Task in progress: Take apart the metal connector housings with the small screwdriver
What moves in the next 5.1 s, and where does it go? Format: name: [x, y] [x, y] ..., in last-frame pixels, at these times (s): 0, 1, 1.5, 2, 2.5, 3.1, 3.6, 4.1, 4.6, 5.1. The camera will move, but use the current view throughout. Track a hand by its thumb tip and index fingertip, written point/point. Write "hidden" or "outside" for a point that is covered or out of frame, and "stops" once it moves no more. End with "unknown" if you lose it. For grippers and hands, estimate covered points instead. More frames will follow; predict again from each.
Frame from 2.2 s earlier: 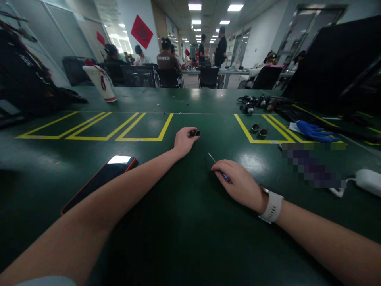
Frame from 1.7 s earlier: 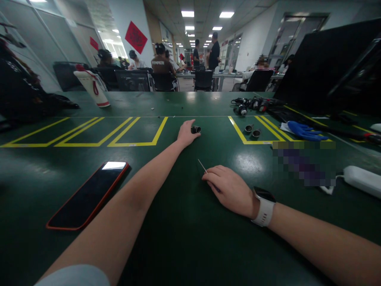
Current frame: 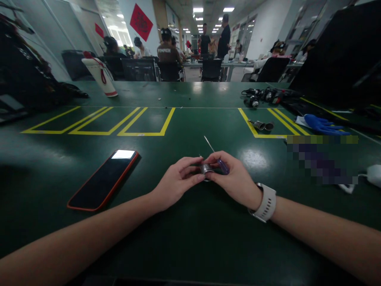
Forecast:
small purple-handled screwdriver: [218, 160] [237, 158] [230, 169] [225, 166] [229, 177] [220, 199] [239, 180] [223, 172] stops
cylindrical metal connector housing: [205, 170] [196, 167] [186, 157] [182, 153] [184, 161] [185, 166] [183, 163] stops
tiny dark metal nut: hidden [204, 187] [204, 187] [204, 187] [190, 163] hidden hidden hidden hidden hidden
left hand: [203, 179]/[208, 161] [192, 173]/[200, 159] [181, 158]/[182, 146] [181, 154]/[183, 144] [188, 163]/[187, 151] [190, 168]/[189, 158] [188, 164]/[188, 154] stops
right hand: [206, 176]/[205, 166] [226, 160]/[219, 150] [218, 167]/[218, 176] [218, 159]/[219, 169] [220, 179]/[211, 174] [210, 194]/[203, 192] [222, 178]/[218, 184] [214, 171]/[215, 180] [216, 169]/[216, 178] [214, 170]/[219, 182]

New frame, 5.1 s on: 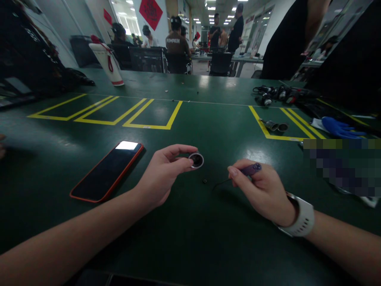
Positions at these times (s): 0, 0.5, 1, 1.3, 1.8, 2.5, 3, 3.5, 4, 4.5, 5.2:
small purple-handled screwdriver: [241, 174] [252, 173] [244, 171] [248, 164] [245, 203] [239, 221] [237, 218] [241, 219] [243, 221] [273, 189] [234, 175]
cylindrical metal connector housing: [196, 160] [196, 160] [197, 160] [198, 160] [202, 165] [202, 168] [202, 169] [203, 170] [202, 172] [199, 166] [196, 163]
tiny dark metal nut: [214, 188] [229, 197] [229, 197] [216, 185] hidden hidden hidden hidden hidden hidden hidden
left hand: [198, 160]/[198, 150] [197, 159]/[197, 151] [196, 159]/[197, 150] [197, 164]/[198, 150] [206, 169]/[204, 153] [205, 170]/[206, 160] [205, 171]/[208, 161] [205, 171]/[210, 161] [205, 171]/[210, 164] [200, 164]/[204, 154] [199, 161]/[201, 152]
right hand: [228, 170]/[232, 184] [240, 166]/[247, 185] [233, 161]/[238, 175] [246, 148]/[245, 162] [229, 200]/[221, 197] [221, 213]/[220, 215] [222, 211]/[218, 212] [223, 212]/[218, 213] [224, 213]/[219, 212] [252, 184]/[244, 189] [224, 172]/[224, 182]

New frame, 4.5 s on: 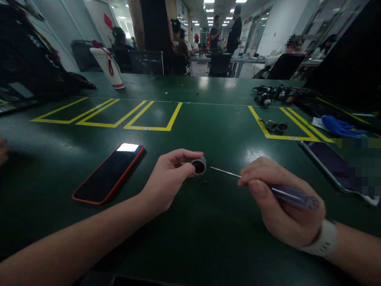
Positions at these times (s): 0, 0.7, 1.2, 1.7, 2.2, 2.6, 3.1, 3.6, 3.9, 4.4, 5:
small purple-handled screwdriver: [271, 188] [234, 175] [254, 168] [239, 202] [237, 218] [236, 219] [232, 220] [235, 214] [243, 207] [251, 157] [241, 164]
cylindrical metal connector housing: [199, 166] [196, 164] [197, 162] [200, 167] [199, 169] [200, 170] [202, 170] [201, 169] [199, 158] [208, 139] [207, 144]
tiny dark metal nut: [205, 181] [207, 184] [202, 167] hidden hidden hidden hidden hidden hidden hidden hidden
left hand: [200, 164]/[204, 155] [199, 162]/[201, 152] [201, 162]/[200, 150] [206, 168]/[205, 156] [204, 167]/[207, 159] [205, 168]/[207, 158] [207, 169]/[207, 159] [205, 169]/[206, 159] [204, 167]/[202, 149] [212, 147]/[208, 134] [220, 152]/[213, 147]
right hand: [250, 184]/[243, 188] [223, 172]/[224, 182] [246, 170]/[239, 173] [224, 200]/[219, 197] [219, 211]/[218, 207] [220, 213]/[217, 210] [215, 215]/[214, 210] [217, 209]/[215, 205] [228, 202]/[222, 201] [241, 155]/[237, 159] [232, 165]/[228, 164]

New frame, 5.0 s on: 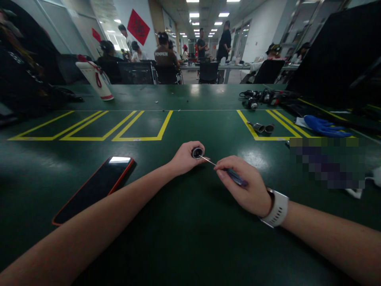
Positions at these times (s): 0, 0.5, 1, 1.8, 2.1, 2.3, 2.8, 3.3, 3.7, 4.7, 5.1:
small purple-handled screwdriver: [229, 172] [227, 174] [229, 173] [231, 169] [226, 162] [229, 164] [225, 162] [225, 164] [229, 168] [225, 163] [229, 166]
cylindrical metal connector housing: [197, 153] [201, 160] [202, 160] [202, 159] [199, 158] stops
left hand: [210, 160]/[203, 155] [209, 164]/[206, 164] [211, 166]/[207, 164] [210, 165]/[205, 163] [211, 165]/[205, 162] [210, 162]/[204, 161] stops
right hand: [221, 173]/[216, 173] [218, 175]/[215, 176] [221, 173]/[218, 176] [220, 168]/[217, 171] [225, 159]/[222, 162] [223, 162]/[221, 164] [224, 158]/[222, 161] [224, 161]/[222, 164] [220, 166]/[217, 169] [224, 160]/[221, 163] [221, 164]/[218, 166]

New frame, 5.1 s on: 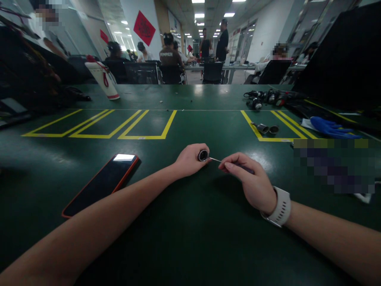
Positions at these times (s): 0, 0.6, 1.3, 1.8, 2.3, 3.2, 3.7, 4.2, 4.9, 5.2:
right hand: [225, 163]/[222, 165] [224, 165]/[219, 165] [223, 165]/[219, 165] [223, 162]/[218, 161] [225, 161]/[220, 160] [223, 160]/[219, 160] [224, 160]/[219, 159] [224, 162]/[218, 161] [219, 170]/[213, 167] [219, 172]/[214, 170]

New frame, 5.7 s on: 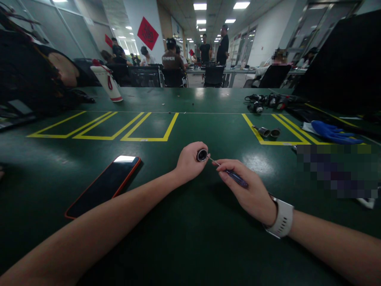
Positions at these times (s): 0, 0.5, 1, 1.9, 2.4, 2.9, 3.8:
small purple-handled screwdriver: [229, 172] [230, 172] [232, 169] [237, 172] stops
cylindrical metal connector housing: [202, 155] [201, 156] [202, 157] [206, 160] [208, 161] stops
left hand: [209, 155]/[206, 156] [210, 158]/[206, 158] [206, 158]/[206, 159] [214, 163]/[210, 160] [215, 165]/[214, 163] [215, 170]/[214, 169] [214, 168]/[213, 167]
right hand: [222, 174]/[216, 171] [221, 174]/[217, 171] [223, 170]/[218, 169] [228, 171]/[221, 173] [231, 167]/[223, 171] stops

